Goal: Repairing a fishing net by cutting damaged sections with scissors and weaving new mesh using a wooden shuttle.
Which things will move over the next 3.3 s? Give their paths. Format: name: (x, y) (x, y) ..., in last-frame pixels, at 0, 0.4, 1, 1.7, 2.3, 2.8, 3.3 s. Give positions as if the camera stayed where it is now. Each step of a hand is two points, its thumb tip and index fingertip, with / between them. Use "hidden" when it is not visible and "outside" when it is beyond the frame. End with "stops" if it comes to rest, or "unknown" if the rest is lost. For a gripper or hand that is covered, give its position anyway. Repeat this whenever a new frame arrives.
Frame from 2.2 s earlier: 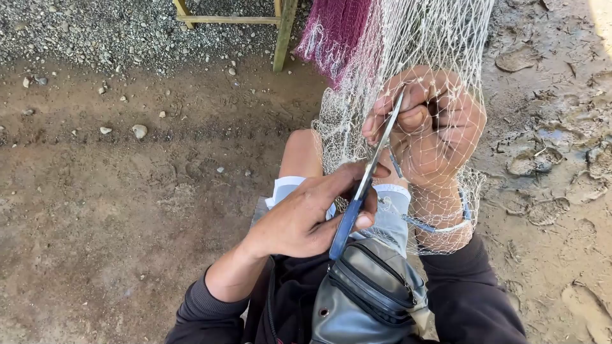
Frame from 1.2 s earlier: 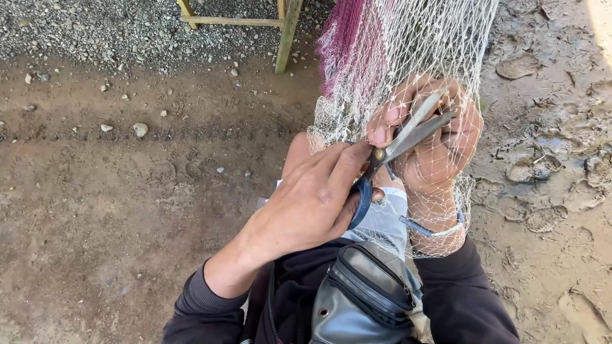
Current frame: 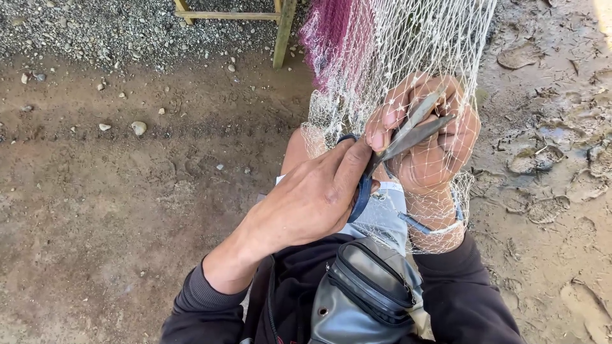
blue-handled scissors: (377, 158) (378, 153) (383, 151) (392, 149) (393, 151) (262, 170) (268, 215)
left hand: (356, 179)/(371, 153) (356, 181)/(379, 132) (356, 182)/(373, 134) (371, 176)/(389, 134) (363, 174)/(387, 123) (276, 189)/(266, 163) (253, 239)/(253, 226)
right hand: (464, 108)/(418, 88) (433, 134)/(422, 94) (451, 94)/(409, 91) (461, 117)/(426, 90) (458, 126)/(425, 117) (438, 99)/(440, 77) (441, 104)/(433, 95)

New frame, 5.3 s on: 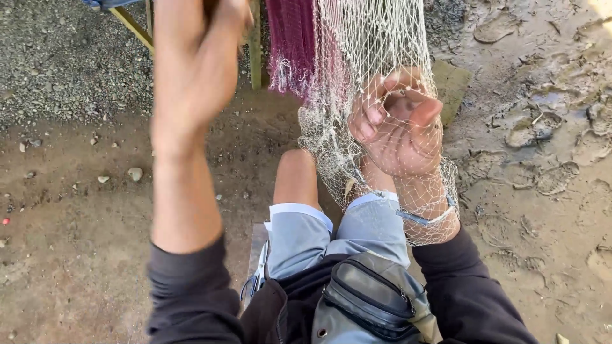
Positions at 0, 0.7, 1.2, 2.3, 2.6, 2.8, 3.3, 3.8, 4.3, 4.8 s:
wooden netting shuttle: hidden (227, 99) (254, 136) (184, 129) (180, 166) (185, 171) (215, 166) (209, 163) (210, 163) (214, 156)
white fishing net: (381, 110) (373, 125) (348, 111) (331, 134) (319, 181) (313, 183) (322, 166) (317, 157) (323, 150) (326, 141)
right hand: (433, 104)/(402, 82) (449, 98)/(399, 99) (379, 123)/(356, 134) (385, 146)/(360, 175) (387, 161)/(357, 193) (377, 174)/(341, 198) (330, 174)/(314, 175) (318, 161)/(318, 163) (329, 152)/(326, 152) (382, 136)/(349, 131)

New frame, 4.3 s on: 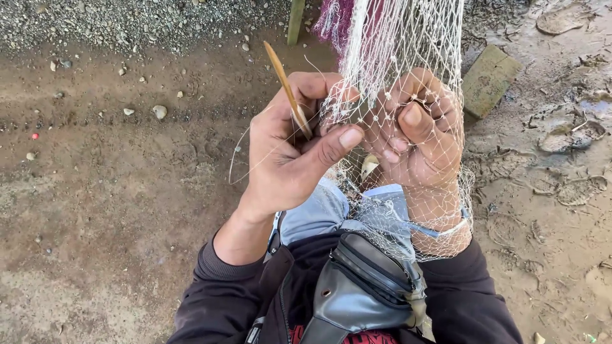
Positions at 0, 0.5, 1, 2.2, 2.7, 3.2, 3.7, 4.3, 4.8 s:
wooden netting shuttle: (292, 100) (294, 95) (295, 84) (330, 134) (330, 141) (329, 147) (316, 148) (320, 133) (325, 138)
white fishing net: (400, 107) (404, 99) (394, 105) (418, 105) (431, 112) (436, 115) (429, 115) (424, 115) (425, 112)
left hand: (357, 131)/(337, 95) (347, 112)/(324, 75) (360, 113)/(324, 66) (372, 124)/(364, 127) (354, 142)/(345, 150) (358, 138)/(349, 137) (352, 137)/(344, 135) (353, 133)/(349, 129) (355, 134)/(351, 132)
right hand: (406, 110)/(397, 111) (459, 103)/(428, 93) (414, 103)/(399, 90) (424, 110)/(407, 78) (503, 102)/(488, 79) (517, 99)/(485, 79) (513, 91)/(481, 73) (509, 85)/(474, 59) (508, 81)/(484, 42)

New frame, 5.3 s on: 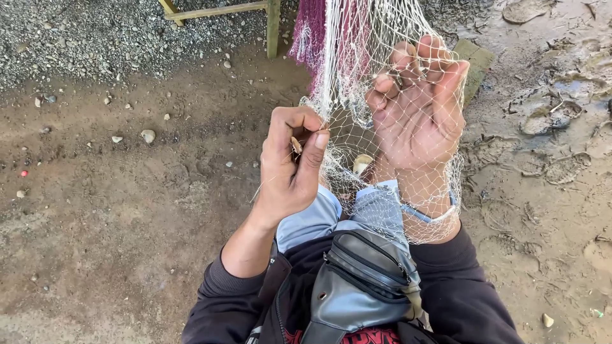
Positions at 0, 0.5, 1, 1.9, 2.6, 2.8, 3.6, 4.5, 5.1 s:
wooden netting shuttle: (295, 144) (291, 143) (295, 136) (308, 125) (245, 124) (247, 121) (299, 60) (315, 36) (349, 62)
white fishing net: (387, 105) (386, 105) (381, 104) (390, 101) (393, 95) (390, 94) (390, 100) (412, 110) (400, 104)
left hand: (321, 135)/(317, 132) (317, 134)/(313, 130) (317, 127)/(313, 126) (324, 117)/(316, 113) (239, 140)/(253, 119) (245, 142)/(265, 108) (343, 69)/(370, 26) (391, 32)/(393, 49) (399, 92)/(409, 70)
right hand: (458, 71)/(424, 45) (459, 77)/(421, 52) (458, 70)/(420, 44) (471, 70)/(432, 43) (436, 69)/(424, 30) (411, 86)/(434, 29) (409, 88)/(396, 71) (411, 105)/(401, 85) (409, 94)/(396, 66)

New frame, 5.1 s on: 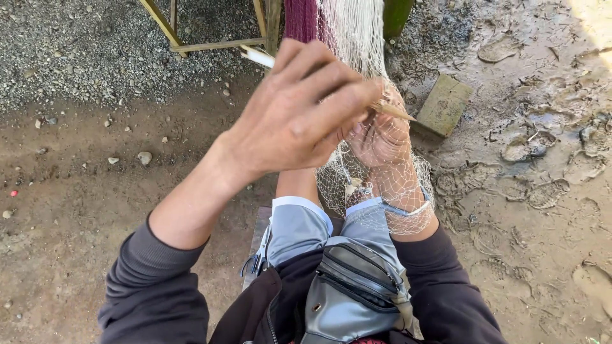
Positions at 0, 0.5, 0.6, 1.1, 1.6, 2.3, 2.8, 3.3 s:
wooden netting shuttle: (327, 84) (328, 75) (365, 75) (347, 224) (325, 102) (321, 92) (330, 128) (327, 180)
white fishing net: (378, 124) (384, 134) (389, 155) (375, 118) (378, 121) (385, 121) (382, 119) (370, 118)
left hand: (368, 109)/(374, 91) (392, 109)/(396, 115) (400, 121)/(409, 137) (363, 281)/(355, 286) (359, 98)/(359, 83) (368, 90)/(362, 81) (351, 133)/(347, 145) (335, 155)/(335, 160)
right hand: (384, 115)/(373, 92) (391, 107)/(373, 93) (391, 107)/(372, 96) (385, 109)/(376, 106) (391, 110)/(378, 106) (395, 109)/(382, 106) (387, 109)/(377, 112) (374, 124)/(374, 101)

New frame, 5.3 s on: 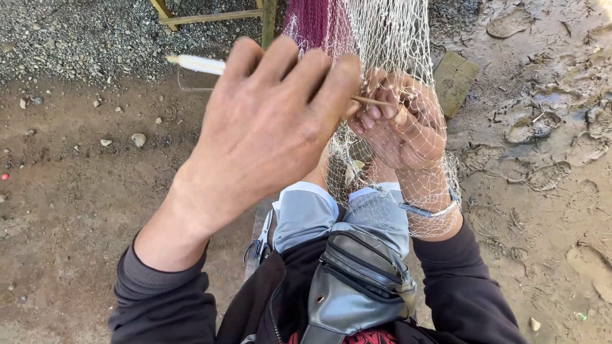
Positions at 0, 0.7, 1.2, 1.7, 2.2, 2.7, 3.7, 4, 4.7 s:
wooden netting shuttle: (282, 81) (315, 94) (303, 99) (290, 93) (310, 57) (348, 68) (281, 46) (290, 50) (309, 66)
white fishing net: (394, 110) (400, 113) (398, 114) (400, 114) (399, 117) (415, 110) (401, 97) (410, 108) (405, 114)
left hand: (314, 78)/(348, 75) (366, 101)/(362, 96) (361, 97)/(352, 92) (353, 87)/(356, 82) (386, 84)/(356, 83) (423, 112)/(416, 117) (415, 76)/(426, 111) (364, 69)/(358, 76) (378, 91)/(370, 82)
right hand: (388, 115)/(376, 94) (400, 121)/(393, 123) (398, 118)/(394, 118) (394, 117)/(390, 117) (400, 125)/(389, 123) (406, 109)/(397, 106) (395, 98)/(390, 97) (405, 95)/(401, 95) (410, 102)/(407, 102)

